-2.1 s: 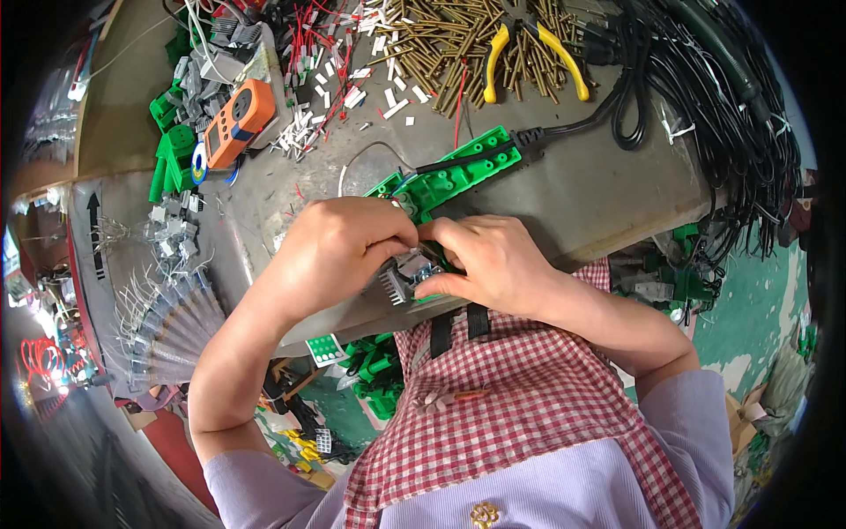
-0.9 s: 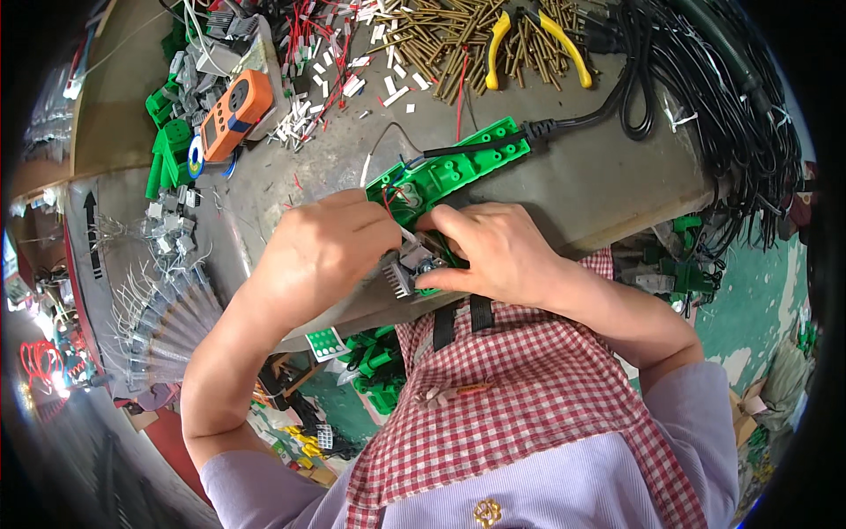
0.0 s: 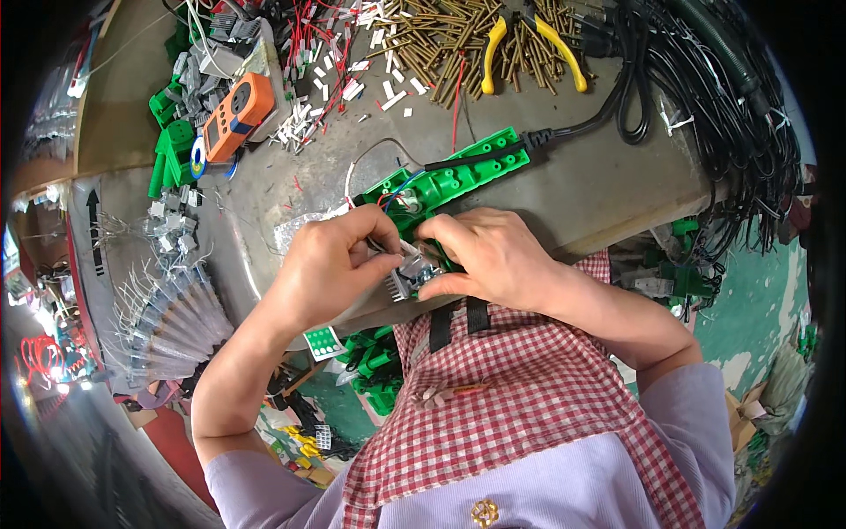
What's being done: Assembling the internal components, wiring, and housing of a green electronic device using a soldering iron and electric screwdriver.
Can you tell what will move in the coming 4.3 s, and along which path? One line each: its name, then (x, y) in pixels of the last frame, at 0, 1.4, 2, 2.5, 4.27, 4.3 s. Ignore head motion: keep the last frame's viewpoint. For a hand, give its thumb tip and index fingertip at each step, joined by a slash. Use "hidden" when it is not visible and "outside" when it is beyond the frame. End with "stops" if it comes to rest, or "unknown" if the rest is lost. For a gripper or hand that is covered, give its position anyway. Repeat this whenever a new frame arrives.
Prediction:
circuit board with heat sink: (414, 271) hidden hidden (421, 269) (426, 259) (426, 258)
left hand: (387, 265)/(385, 248) (473, 256)/(459, 191) (455, 277)/(452, 236) (440, 287)/(424, 245) stops
right hand: (427, 294)/(435, 238) (555, 162)/(550, 144) (484, 178)/(475, 161) (415, 166)/(401, 140) (413, 214)/(412, 209) (415, 214)/(413, 210)

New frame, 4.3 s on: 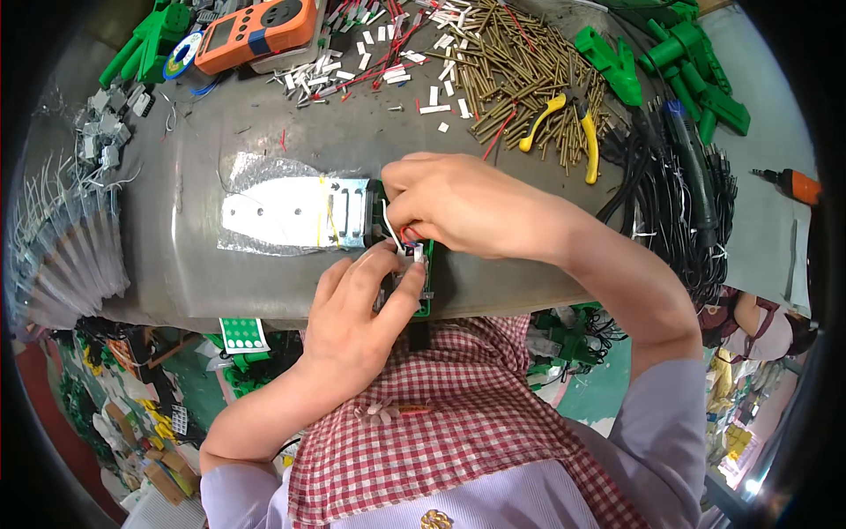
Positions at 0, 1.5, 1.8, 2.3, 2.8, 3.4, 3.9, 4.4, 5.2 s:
green device body with metal heating plate: (410, 225) (395, 228) (404, 225) (402, 214) (401, 214) (397, 222) (411, 210) stops
green plastic housing cover: (609, 63) (609, 63) (609, 63) (609, 63) (609, 63) (609, 63) (586, 30) (526, 86) (639, 215)
left hand: (403, 304)/(416, 267) (401, 303)/(408, 268) (402, 303)/(413, 264) (405, 299)/(415, 255) (403, 295)/(415, 250) (382, 305)/(401, 252) (398, 292)/(410, 246) stops
right hand: (412, 227)/(409, 222) (419, 234)/(418, 228) (422, 227)/(419, 219) (425, 224)/(417, 201) (427, 230)/(412, 206) (590, 96)/(581, 71) (574, 68)/(588, 65) (592, 99)/(567, 67) (579, 214)/(568, 168)

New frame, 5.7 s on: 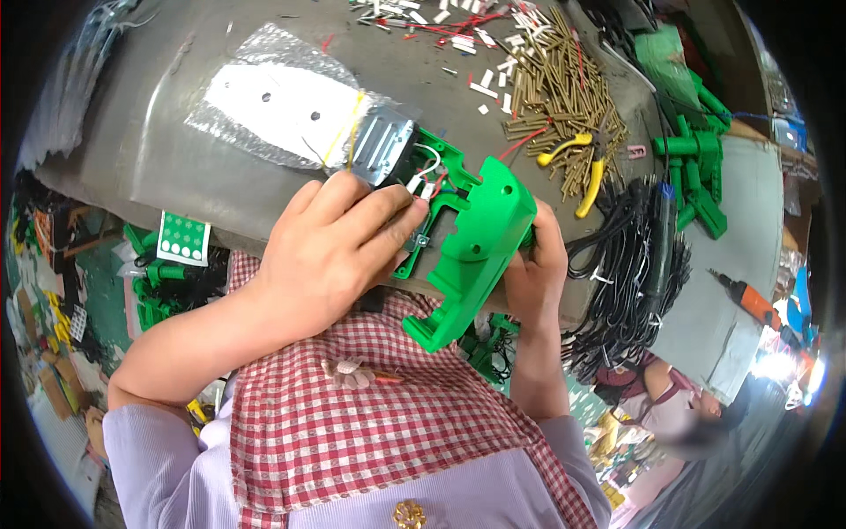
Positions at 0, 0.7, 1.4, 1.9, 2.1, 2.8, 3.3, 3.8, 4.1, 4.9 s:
green device body with metal heating plate: (426, 165) (376, 143) (361, 147) (418, 180) (288, 104) (383, 152) stops
green plastic housing cover: (478, 245) (440, 201) (418, 186) (441, 194) (437, 191) (420, 182) stops
circuit board with heat sink: (414, 238) (372, 231) stops
small silver screw: hidden hidden hidden hidden hidden hidden hidden (446, 182) (426, 268) hidden
left hand: (377, 254)/(421, 202) (356, 263)/(402, 148) (367, 261)/(391, 150) (461, 222)/(484, 126) (544, 273)/(613, 131) (376, 61)/(377, 48) (348, 38)/(363, 30) (367, 52)/(386, 44) (374, 52)/(391, 41) (354, 291)/(378, 268)
right hand: (486, 247)/(502, 196) (474, 219)/(493, 169) (397, 225)/(453, 123) (465, 191)/(476, 154) (470, 193)/(479, 161) (439, 64)/(443, 55) (418, 30)/(419, 19) (445, 188)/(442, 165) (425, 277)/(427, 259) (471, 137)/(486, 73)

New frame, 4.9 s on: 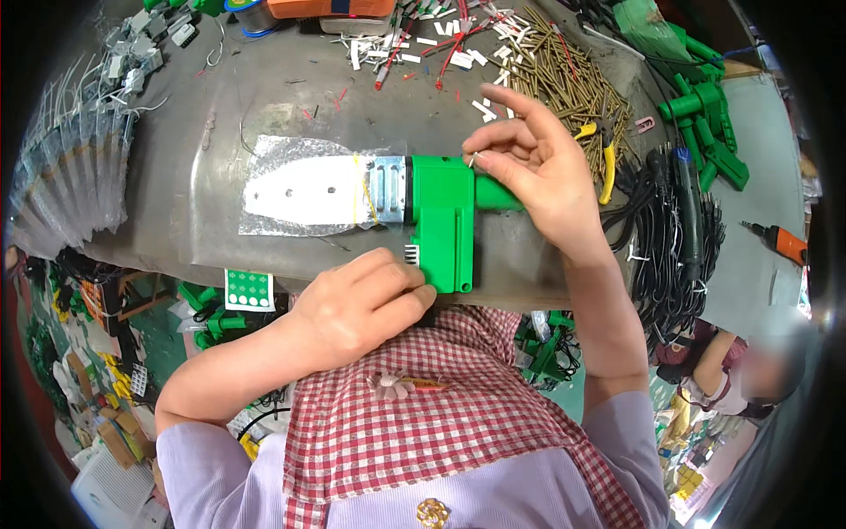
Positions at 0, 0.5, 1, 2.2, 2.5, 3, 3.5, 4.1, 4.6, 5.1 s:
green device body with metal heating plate: (410, 190) (410, 190) (423, 192) (420, 193) (420, 193) (420, 193) (420, 193) (420, 193) (433, 202) (404, 205)
green plastic housing cover: (446, 212) (446, 212) (449, 217) (460, 221) (460, 221) (460, 221) (460, 221) (460, 221) (471, 227) (453, 224)
small silver screw: (472, 160) (448, 160) hidden (441, 162) hidden hidden hidden hidden hidden hidden
small silver screw: hidden hidden hidden (376, 95) (527, 161) (547, 174) (564, 187) stops
small silver screw: hidden hidden hidden hidden (563, 144) (560, 213) (567, 210) stops
left hand: (407, 313)/(425, 289) (423, 283)/(427, 256) (449, 205)/(460, 157) (369, 109)/(372, 93) (493, 164)/(506, 154) (520, 204)/(545, 180) (520, 122)/(529, 106) (466, 157)/(499, 139) (469, 169)/(499, 160) (433, 209)/(452, 169)
right hand: (481, 157)/(479, 95) (461, 154)/(456, 93) (437, 94)/(422, 82) (395, 69)/(390, 64) (544, 158)/(546, 145) (538, 223)/(546, 210) (546, 92)/(554, 86) (484, 246)/(494, 231) (490, 236)/(495, 226) (662, 208)/(680, 192)

